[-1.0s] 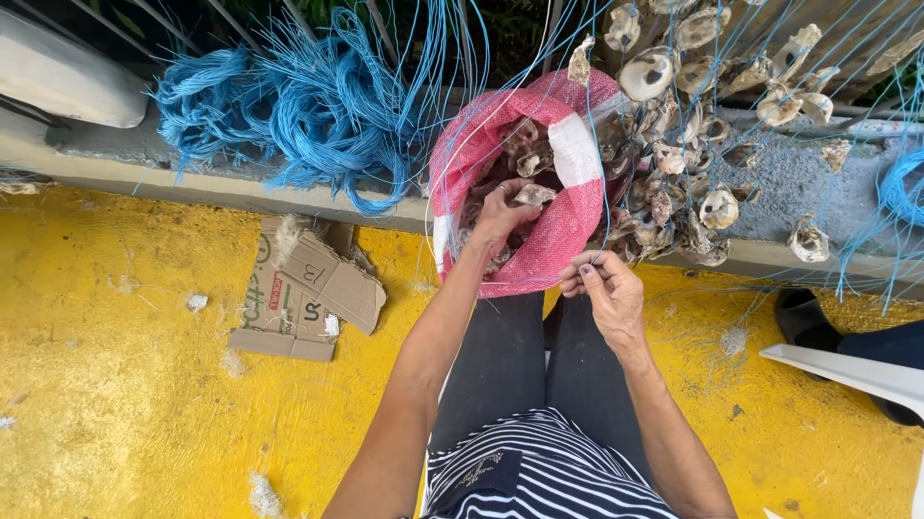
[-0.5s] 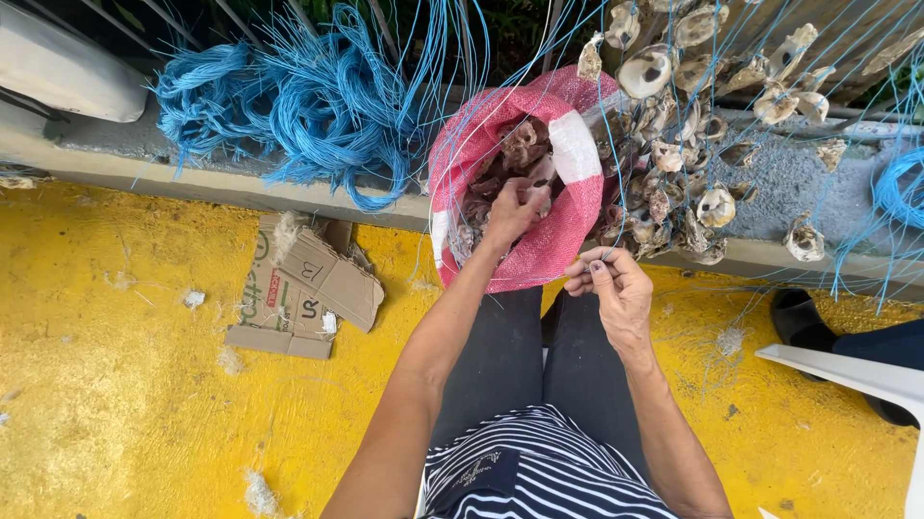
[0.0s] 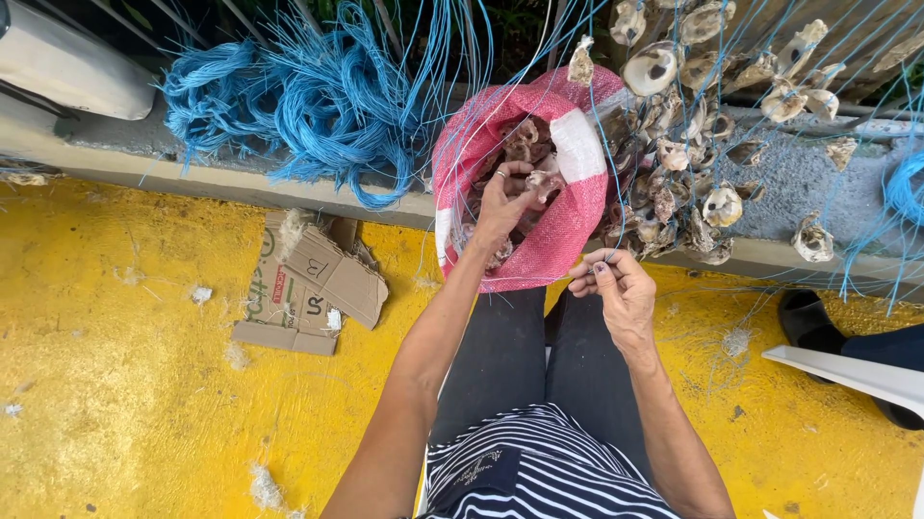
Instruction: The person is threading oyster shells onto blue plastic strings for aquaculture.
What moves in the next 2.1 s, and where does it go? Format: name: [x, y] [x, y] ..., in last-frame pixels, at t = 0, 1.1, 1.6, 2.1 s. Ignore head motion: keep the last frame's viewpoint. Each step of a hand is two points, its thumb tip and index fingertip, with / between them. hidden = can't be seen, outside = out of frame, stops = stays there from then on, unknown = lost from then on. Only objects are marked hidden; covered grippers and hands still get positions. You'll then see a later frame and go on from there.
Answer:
pale oyster shell: [543, 183] [520, 167] [519, 171] [545, 177]
left hand: [535, 192]/[529, 171] [510, 193]/[516, 159] [510, 196]/[517, 154] [530, 139]/[529, 120]

